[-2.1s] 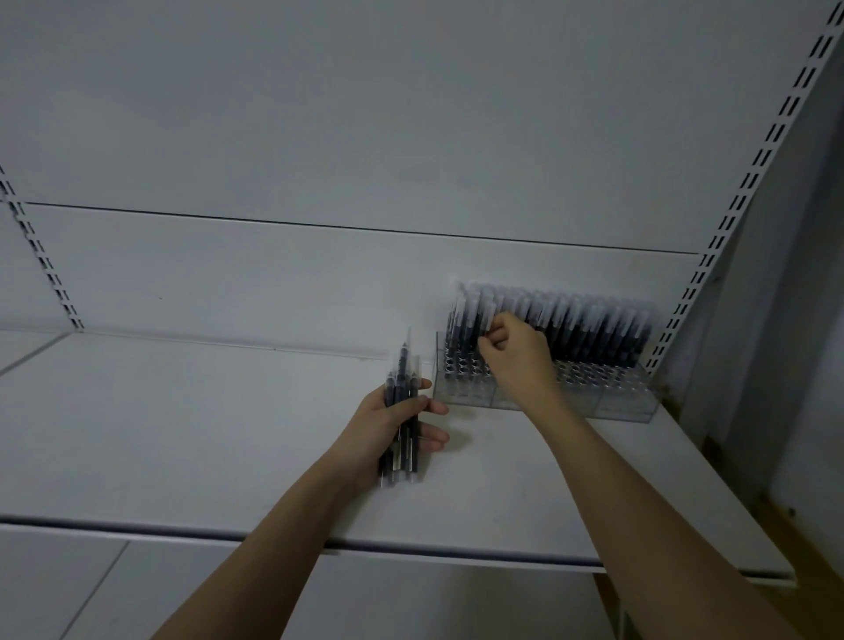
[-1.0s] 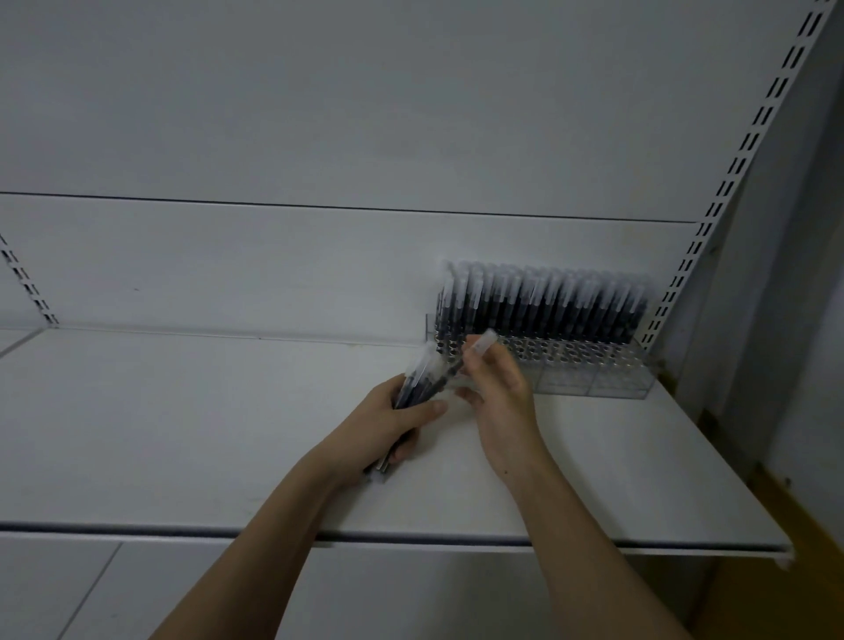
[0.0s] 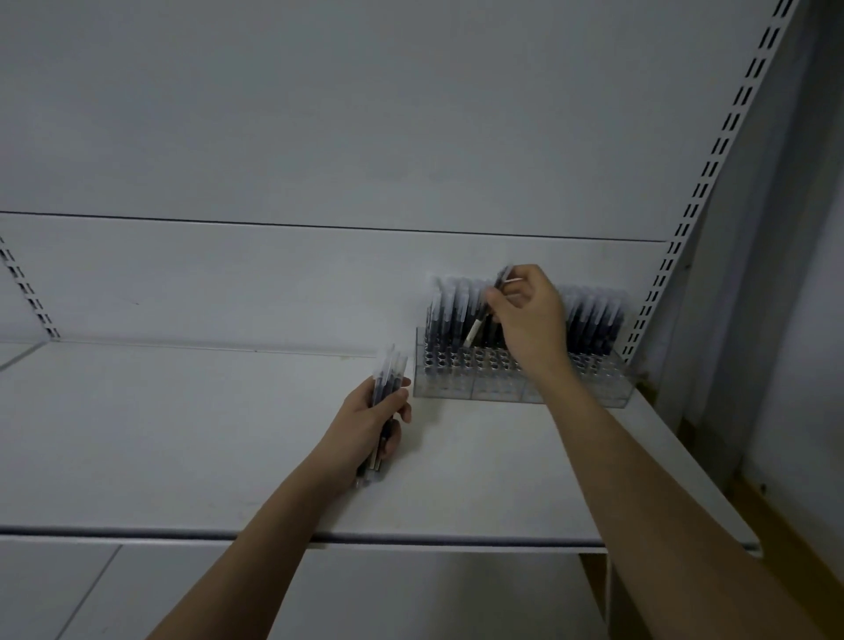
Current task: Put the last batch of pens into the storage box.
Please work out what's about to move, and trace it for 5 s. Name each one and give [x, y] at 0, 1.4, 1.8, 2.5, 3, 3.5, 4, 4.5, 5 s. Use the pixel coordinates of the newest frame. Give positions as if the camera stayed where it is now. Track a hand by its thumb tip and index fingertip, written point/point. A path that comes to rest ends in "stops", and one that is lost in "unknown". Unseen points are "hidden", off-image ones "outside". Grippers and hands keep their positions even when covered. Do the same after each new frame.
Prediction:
bunch of black pens with clear caps: [382, 416] [387, 419] [391, 422] [388, 425] [422, 392] [432, 372] [440, 399] [451, 406] [455, 409]
black pen with clear cap: hidden hidden [409, 408] [438, 403] [490, 351] [497, 311] [482, 323] hidden hidden
left hand: [402, 388]/[406, 389] [408, 392]/[413, 392] [414, 399]/[428, 397] [413, 410]/[424, 393] [442, 377]/[447, 359] [448, 383]/[457, 366] [456, 385]/[468, 375] [473, 398]/[487, 393] [480, 402]/[494, 401]
right hand: [489, 286]/[501, 280] [426, 381]/[421, 387] [422, 386]/[417, 390] [457, 372]/[455, 378] [494, 341]/[502, 329] [499, 294]/[506, 282] [484, 329]/[487, 325] [480, 376]/[476, 373] [478, 388]/[473, 383]

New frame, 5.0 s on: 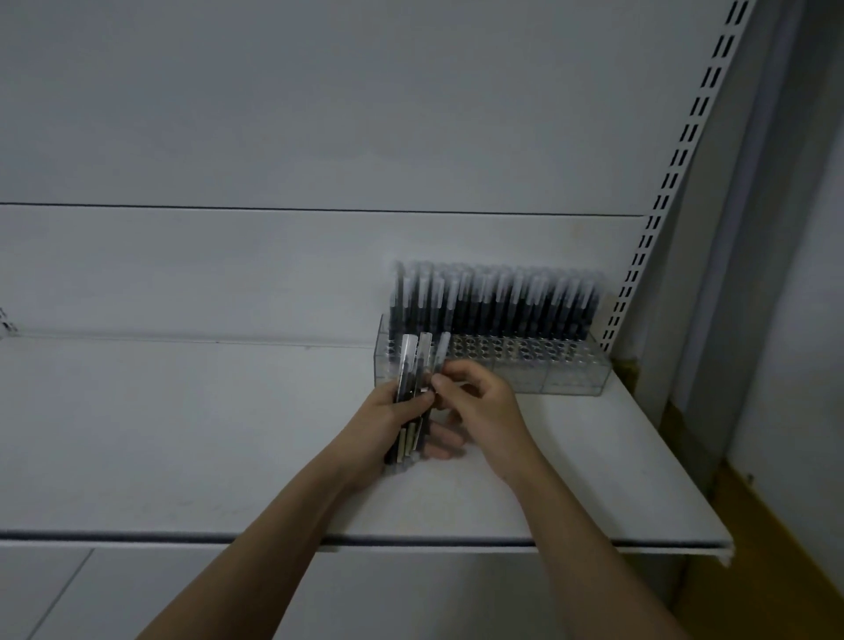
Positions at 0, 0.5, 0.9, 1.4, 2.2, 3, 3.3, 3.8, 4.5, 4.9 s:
bunch of black pens with clear caps: [410, 400] [405, 393] [402, 385] [400, 380] [400, 390] [411, 397] [404, 387] [406, 380] [407, 387] [411, 393]
black pen with clear cap: [433, 384] [452, 350] [484, 287] [470, 295] hidden hidden hidden hidden hidden hidden
black pen with clear cap: hidden hidden hidden [415, 357] [424, 367] [464, 379] [496, 338] [487, 293] [479, 312] hidden
left hand: [436, 392]/[452, 390] [431, 385]/[447, 374] [423, 379]/[427, 376] [422, 370]/[431, 363] [433, 375]/[437, 393] [436, 380]/[451, 389] [424, 367]/[442, 370] [421, 366]/[438, 367] [424, 376]/[439, 380] [430, 381]/[448, 384]
right hand: [435, 378]/[430, 372] [456, 337]/[453, 336] [493, 266]/[494, 260] [474, 274]/[481, 274] [454, 384]/[448, 386] [477, 370]/[476, 370] [510, 331]/[504, 328] [492, 277]/[493, 276] [481, 320]/[481, 314] [456, 377]/[446, 378]

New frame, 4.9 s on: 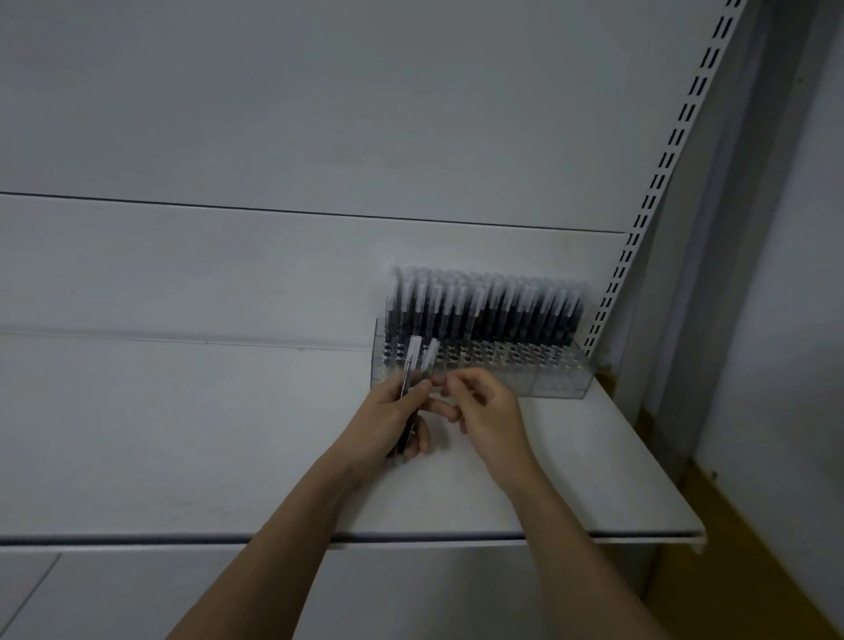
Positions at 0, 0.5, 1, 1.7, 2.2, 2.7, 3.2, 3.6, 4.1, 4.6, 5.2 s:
black pen with clear cap: [419, 384] [441, 393] [489, 330] [493, 299] [482, 314] hidden hidden hidden hidden hidden hidden
black pen with clear cap: [406, 388] [421, 398] [390, 375] [401, 374] [402, 376] [427, 395] [446, 398] [519, 335] [516, 303] [517, 305] [504, 316]
left hand: [429, 383]/[446, 387] [448, 398]/[461, 395] [409, 370]/[427, 372] [394, 359]/[424, 365] [401, 369]/[420, 379] [432, 383]/[446, 387] [448, 400]/[450, 398] [462, 424]/[452, 394] [474, 428]/[456, 403] stops
right hand: [453, 380]/[444, 381] [447, 385]/[443, 386] [506, 310]/[503, 308] [498, 277]/[500, 271] [485, 315]/[489, 317] [459, 378]/[451, 381] [465, 382]/[462, 383] [534, 307]/[546, 285] [517, 269]/[521, 250] [506, 277]/[509, 263] [502, 300]/[512, 293]

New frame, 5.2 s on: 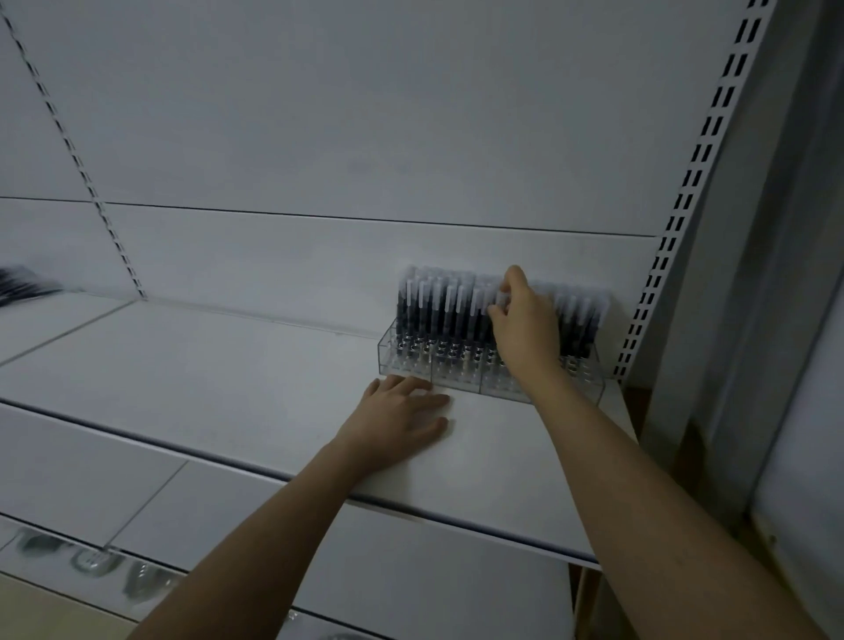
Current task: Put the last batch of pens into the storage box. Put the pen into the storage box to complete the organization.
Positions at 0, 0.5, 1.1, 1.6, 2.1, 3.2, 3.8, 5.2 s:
thick bunch of black pens with clear caps: hidden hidden [8, 291] [8, 291] [8, 291] [17, 291] outside outside
left hand: [445, 418]/[446, 396] [426, 399]/[428, 386] [100, 288]/[111, 278] outside outside [23, 304]/[7, 298] outside outside
right hand: [500, 301]/[506, 294] [496, 296]/[502, 263] [158, 231]/[188, 229] outside outside/[18, 282] [68, 298]/[72, 292] outside outside

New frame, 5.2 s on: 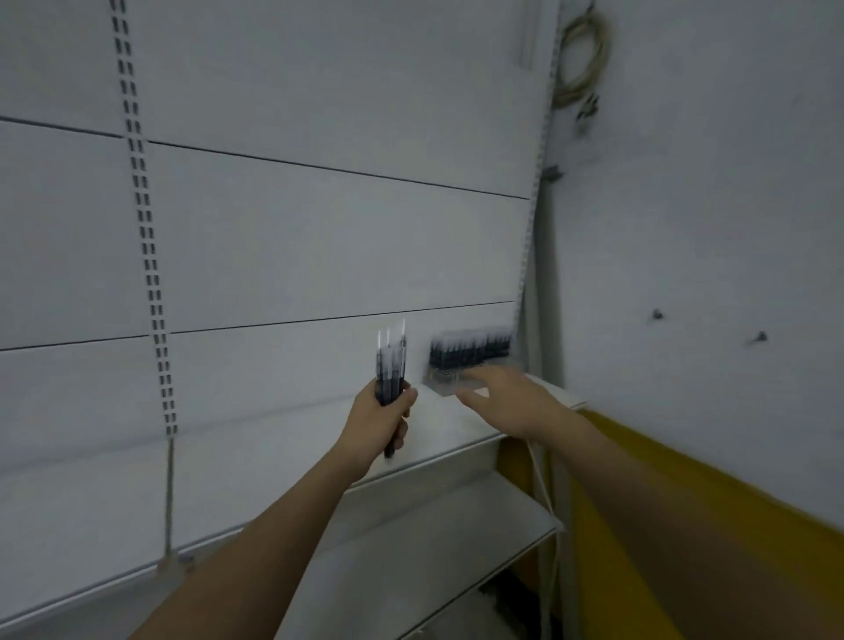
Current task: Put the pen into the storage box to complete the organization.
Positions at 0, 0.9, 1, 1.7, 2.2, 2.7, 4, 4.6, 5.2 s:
thick bunch of black pens with clear caps: [390, 385] [515, 360] [515, 359] [485, 366] [476, 370] [491, 369] [499, 377] [493, 379] [483, 376]
black pen with clear cap: hidden [529, 337] [532, 330] [514, 315] [498, 332] [491, 340] hidden hidden hidden
black pen with clear cap: hidden hidden hidden hidden hidden hidden [507, 364] [507, 368] [512, 335]
left hand: [411, 392]/[405, 395] [530, 369]/[525, 368] [529, 366]/[523, 367] [497, 367]/[492, 373] [486, 371]/[485, 372] [501, 368]/[499, 373] [512, 381]/[509, 383] [506, 381]/[503, 384] [494, 373]/[490, 376]
right hand: [455, 386]/[463, 368] [540, 316]/[535, 319] [544, 310]/[537, 313] [519, 301]/[515, 296] [494, 324]/[495, 319] [491, 335]/[488, 331] [510, 362]/[504, 362] [509, 365]/[505, 363] [512, 335]/[514, 329]

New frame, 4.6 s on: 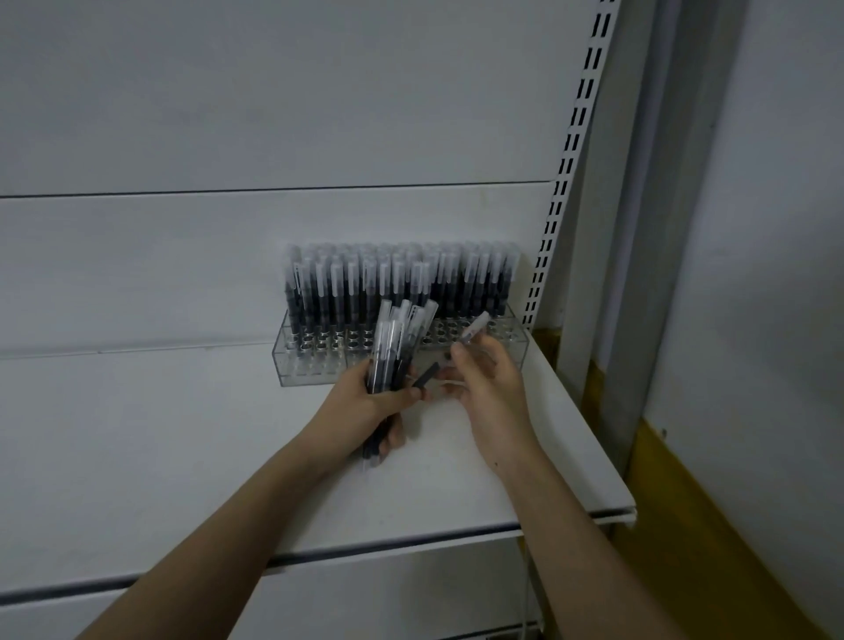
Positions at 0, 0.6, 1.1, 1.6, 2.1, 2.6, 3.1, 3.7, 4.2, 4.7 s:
thick bunch of black pens with clear caps: [389, 377] [369, 364] [368, 365] [376, 366] [388, 381] [388, 384] [384, 379] [385, 378] [389, 379] [394, 385]
black pen with clear cap: [448, 354] [473, 279] [442, 287] [441, 284] hidden hidden hidden hidden hidden hidden
black pen with clear cap: hidden hidden hidden hidden [432, 354] [450, 351] [479, 283] [452, 293] hidden hidden
left hand: [417, 390]/[415, 391] [396, 363]/[392, 367] [398, 362]/[398, 366] [399, 372]/[394, 375] [414, 383]/[418, 391] [412, 387]/[418, 390] [410, 377]/[421, 379] [410, 379]/[413, 377] [412, 382]/[416, 383] [422, 390]/[430, 384]
right hand: [452, 349]/[456, 338] [473, 278]/[481, 263] [437, 279]/[440, 269] [445, 306]/[456, 292] [427, 356]/[424, 362] [446, 349]/[449, 354] [481, 281]/[485, 276] [451, 295]/[455, 288] [440, 351]/[435, 350] [449, 347]/[442, 350]

